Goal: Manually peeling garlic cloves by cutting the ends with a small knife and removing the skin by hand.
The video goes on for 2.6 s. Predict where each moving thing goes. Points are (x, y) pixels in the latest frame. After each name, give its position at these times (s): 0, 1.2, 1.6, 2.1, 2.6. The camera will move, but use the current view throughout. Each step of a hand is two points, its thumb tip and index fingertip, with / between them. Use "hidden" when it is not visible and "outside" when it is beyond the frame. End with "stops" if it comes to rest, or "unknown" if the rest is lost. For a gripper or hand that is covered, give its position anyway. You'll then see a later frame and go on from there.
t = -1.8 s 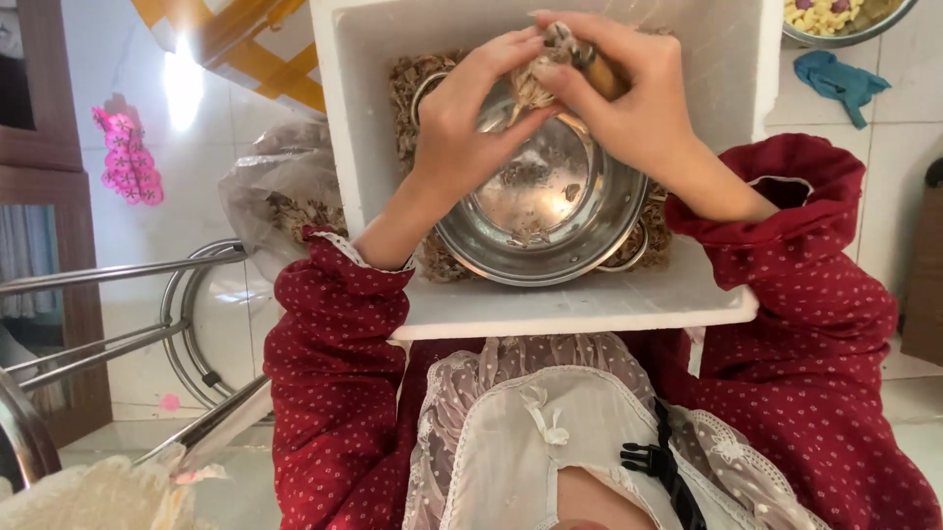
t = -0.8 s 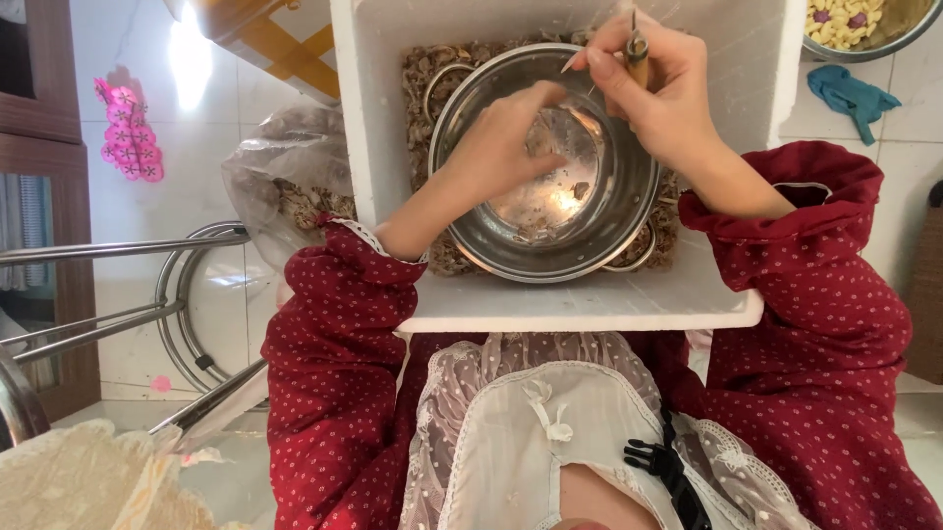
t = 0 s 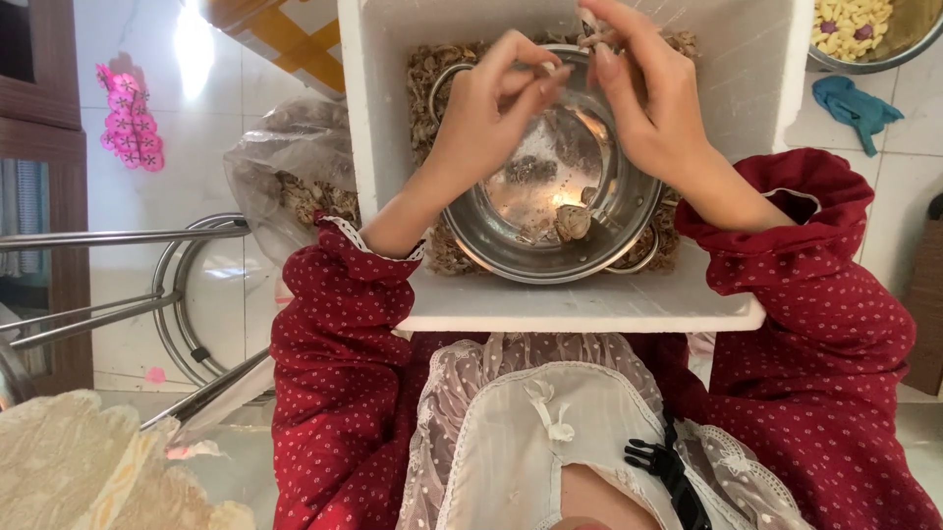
small wooden-handled knife: (606, 40) (540, 82) hidden hidden hidden
left hand: (563, 79)/(554, 73) (535, 85)/(520, 118) (529, 79)/(531, 70) (544, 61)/(542, 80) (553, 68)/(557, 67)
right hand: (607, 53)/(585, 6) (557, 88)/(529, 71) (539, 88)/(515, 72) (561, 70)/(571, 116) (579, 69)/(603, 112)

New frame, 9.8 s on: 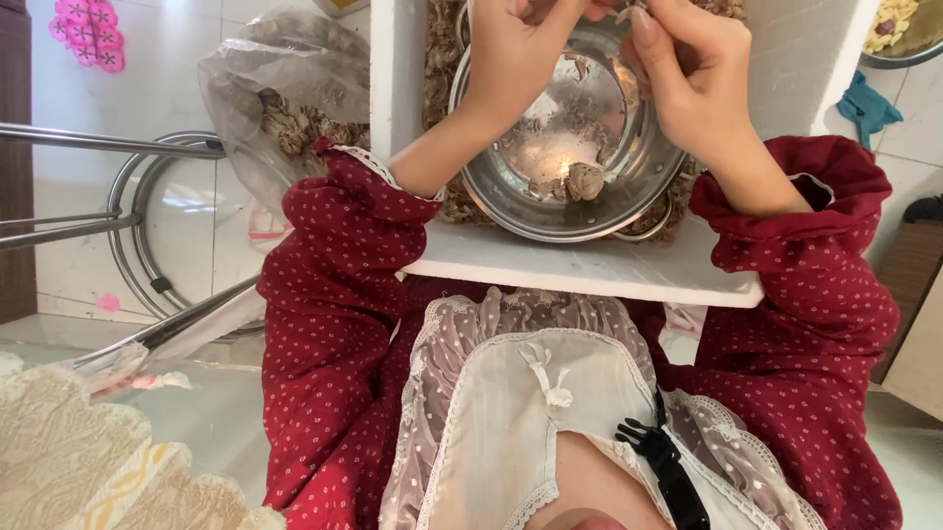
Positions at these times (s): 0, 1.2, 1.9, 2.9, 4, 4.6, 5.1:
small wooden-handled knife: (634, 12) hidden (641, 15) (648, 21) (650, 32) (658, 45) (655, 14)
left hand: outside outside/(610, 8) outside/(610, 37) outside/(613, 25) outside/(620, 28) (627, 10)/(650, 13) (621, 1)/(607, 13)
right hand: (641, 17)/(619, 32) (646, 9)/(622, 30) (664, 6)/(640, 51) (665, 11)/(646, 58) (669, 8)/(643, 61) (684, 21)/(629, 59) (675, 13)/(649, 49)

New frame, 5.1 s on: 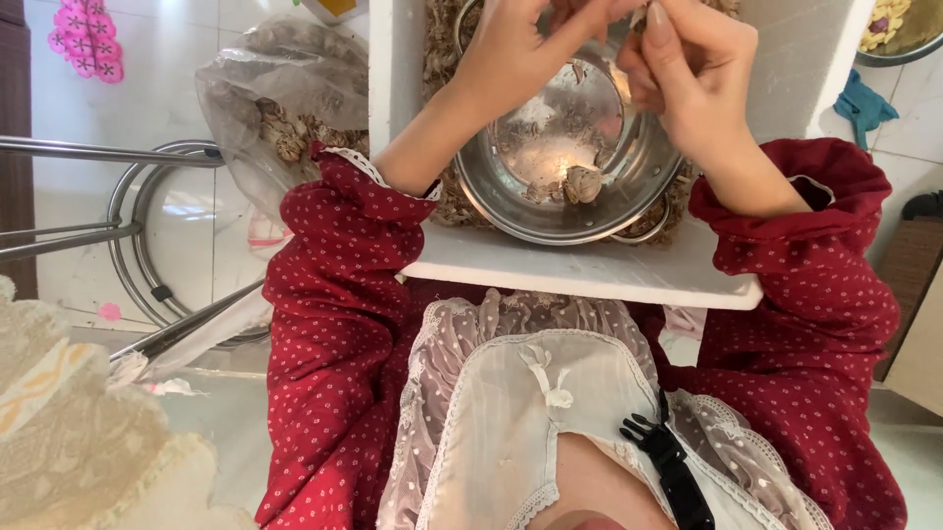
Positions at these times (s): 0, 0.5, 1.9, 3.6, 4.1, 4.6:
small wooden-handled knife: (642, 18) hidden (612, 16) hidden hidden (631, 10)
left hand: (608, 6)/(596, 18) (625, 9)/(603, 23) outside/(580, 32) (614, 12)/outside unknown
right hand: (661, 17)/(638, 52) (658, 16)/(630, 57) (630, 31)/outside (692, 0)/(669, 46) outside/(652, 52) (636, 21)/outside

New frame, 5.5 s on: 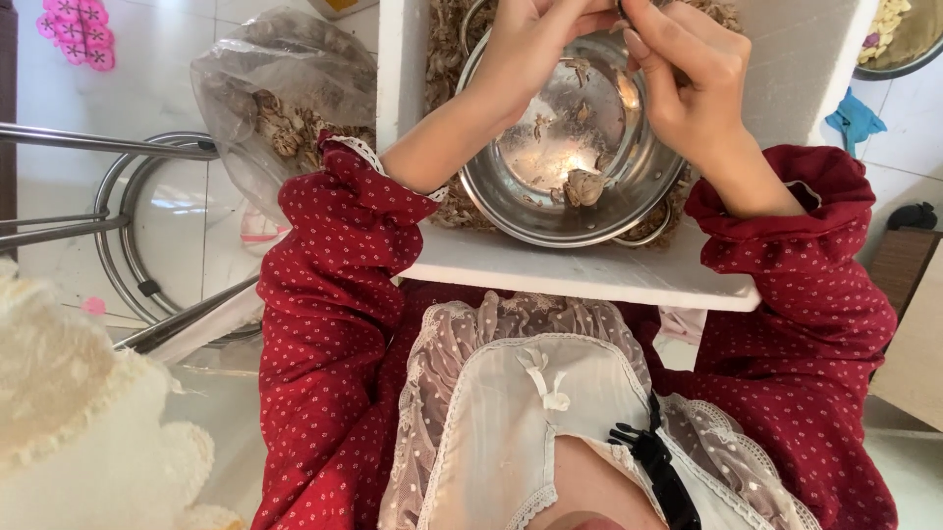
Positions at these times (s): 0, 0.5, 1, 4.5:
small wooden-handled knife: (625, 18) (626, 15) (628, 12) (651, 17)
left hand: outside outside outside/(589, 16) outside

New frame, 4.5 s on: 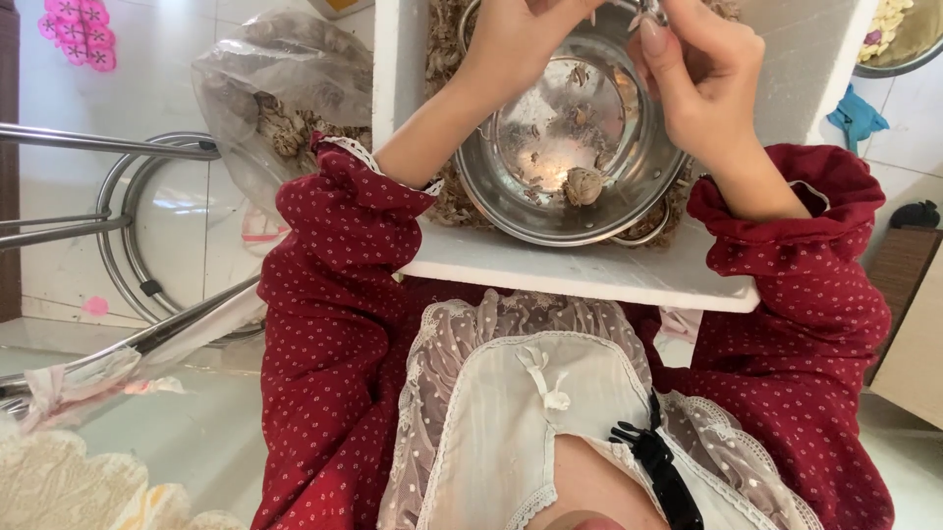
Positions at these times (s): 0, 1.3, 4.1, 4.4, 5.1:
right hand: (654, 26)/outside (651, 28)/outside (678, 2)/(669, 62) (655, 32)/outside (663, 25)/outside

